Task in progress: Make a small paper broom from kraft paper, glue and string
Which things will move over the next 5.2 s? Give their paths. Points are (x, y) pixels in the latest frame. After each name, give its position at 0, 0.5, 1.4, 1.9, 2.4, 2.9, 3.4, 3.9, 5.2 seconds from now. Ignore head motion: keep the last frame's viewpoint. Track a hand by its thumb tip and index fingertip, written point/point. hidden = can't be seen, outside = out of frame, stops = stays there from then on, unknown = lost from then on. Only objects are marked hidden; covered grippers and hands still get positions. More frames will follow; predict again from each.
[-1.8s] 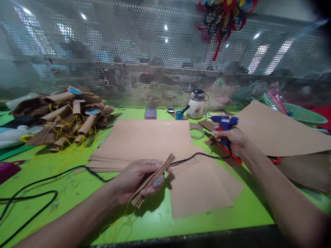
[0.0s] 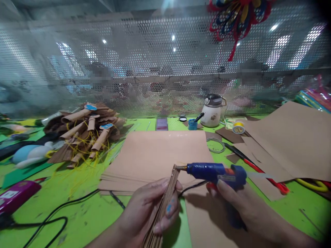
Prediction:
blue hot glue gun: (220, 176) (224, 181) (225, 177) (239, 134) (199, 114) (163, 134) (167, 135) stops
pleated kraft paper bundle with yellow string: (164, 209) (162, 206) (162, 205) (166, 220) hidden hidden hidden (185, 206) (198, 242)
kraft paper handle sheet: (212, 224) (212, 224) (212, 224) (212, 224) (212, 224) (212, 224) (212, 224) (212, 224) (232, 240)
left hand: (171, 182)/(182, 189) (169, 183)/(180, 190) (168, 181)/(177, 190) (177, 190)/(187, 206) (192, 229)/(188, 243) (193, 247)/outside (196, 246)/outside (198, 214)/(192, 217) outside/(194, 243)
right hand: (213, 180)/(222, 206) (213, 185)/(214, 194) (213, 184)/(224, 202) (229, 140)/(227, 145) (195, 120)/(195, 121) (166, 139)/(167, 135) (207, 145)/(212, 154) unknown

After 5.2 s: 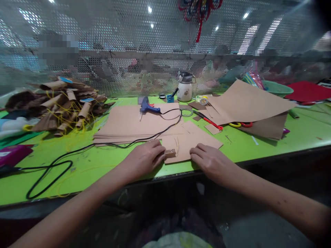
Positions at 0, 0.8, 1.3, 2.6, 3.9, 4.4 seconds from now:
kraft paper handle sheet: (184, 147) (183, 149) (183, 151) (186, 150) (174, 148) (177, 148)
left hand: (166, 155)/(165, 156) (165, 160)/(163, 162) (163, 160)/(163, 162) (163, 160)/(168, 158) (166, 165)/(167, 162) (166, 160)/(166, 159)
right hand: (196, 159)/(193, 162) (198, 161)/(195, 164) (177, 155)/(175, 155) (210, 158)/(204, 155) (183, 157)/(181, 160) (186, 156)/(187, 160)

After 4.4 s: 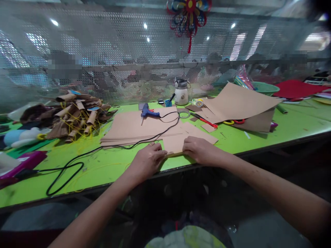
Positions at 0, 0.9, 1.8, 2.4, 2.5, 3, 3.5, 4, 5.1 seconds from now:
left hand: (167, 156)/(168, 156) (166, 154)/(168, 157) (164, 152)/(164, 156) (166, 150)/(167, 149) (166, 150)/(167, 153) (167, 152)/(167, 153) (167, 151)/(168, 152) (166, 148)/(167, 151) (168, 148)/(170, 148)
right hand: (185, 151)/(186, 155) (191, 151)/(187, 151) (177, 150)/(175, 152) (177, 149)/(177, 151) (177, 149)/(177, 151) (177, 148)/(177, 150) (186, 151)/(182, 151) (183, 146)/(182, 148) (180, 148)/(179, 149)

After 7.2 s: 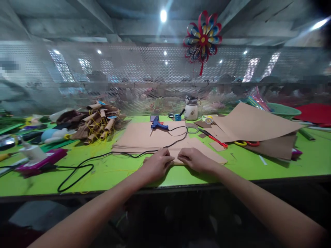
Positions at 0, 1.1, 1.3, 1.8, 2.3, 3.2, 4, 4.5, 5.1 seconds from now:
kraft paper handle sheet: (176, 157) (175, 157) (177, 156) (183, 156) (185, 155) (184, 156) (181, 156) (178, 159) (186, 157)
right hand: (180, 158)/(179, 163) (179, 157)/(180, 161) (183, 157)/(184, 161) (196, 161)/(193, 159) (199, 161)/(196, 160) (198, 162)/(193, 160) (185, 164)/(185, 162) (180, 164)/(182, 166) (206, 162)/(201, 160)

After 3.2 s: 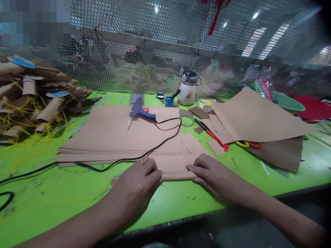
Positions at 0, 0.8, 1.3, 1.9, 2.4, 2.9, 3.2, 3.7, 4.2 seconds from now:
pleated kraft paper bundle with yellow string: (115, 181) (114, 185) (110, 188) (107, 191) (107, 193) hidden hidden hidden hidden
kraft paper handle sheet: (176, 168) (172, 170) (167, 175) (180, 174) (180, 173) (176, 173) stops
left hand: (160, 179)/(159, 182) (161, 180)/(160, 185) (161, 184)/(158, 189) (159, 186)/(159, 188) (157, 185)/(162, 186) (158, 185)/(161, 185) (156, 185)/(157, 189) (157, 183)/(158, 185) (157, 187)/(156, 188)
right hand: (195, 179)/(188, 172) (178, 186)/(177, 180) (171, 186)/(173, 184) (207, 183)/(200, 177) (205, 179)/(198, 178) (200, 181)/(193, 178) (198, 179)/(193, 182) (198, 176)/(195, 181) (196, 175)/(194, 180)

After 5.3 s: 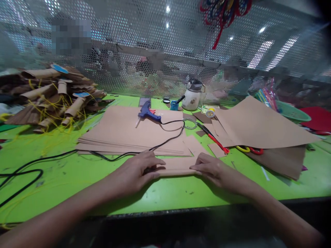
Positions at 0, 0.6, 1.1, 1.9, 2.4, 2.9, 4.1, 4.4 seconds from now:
kraft paper handle sheet: (177, 167) (177, 165) (177, 164) (178, 165) (177, 164) (176, 165) (170, 164) (168, 165)
left hand: (161, 172)/(164, 170) (151, 172)/(161, 173) (158, 167)/(163, 167) (152, 168)/(161, 167) (155, 166)/(163, 166) unknown
right hand: (197, 173)/(191, 175) (197, 166)/(198, 171) (198, 170)/(192, 167) (197, 166)/(197, 170) (199, 170)/(192, 166) (197, 164)/(194, 166) (184, 166)/(178, 167) (178, 166)/(177, 169)

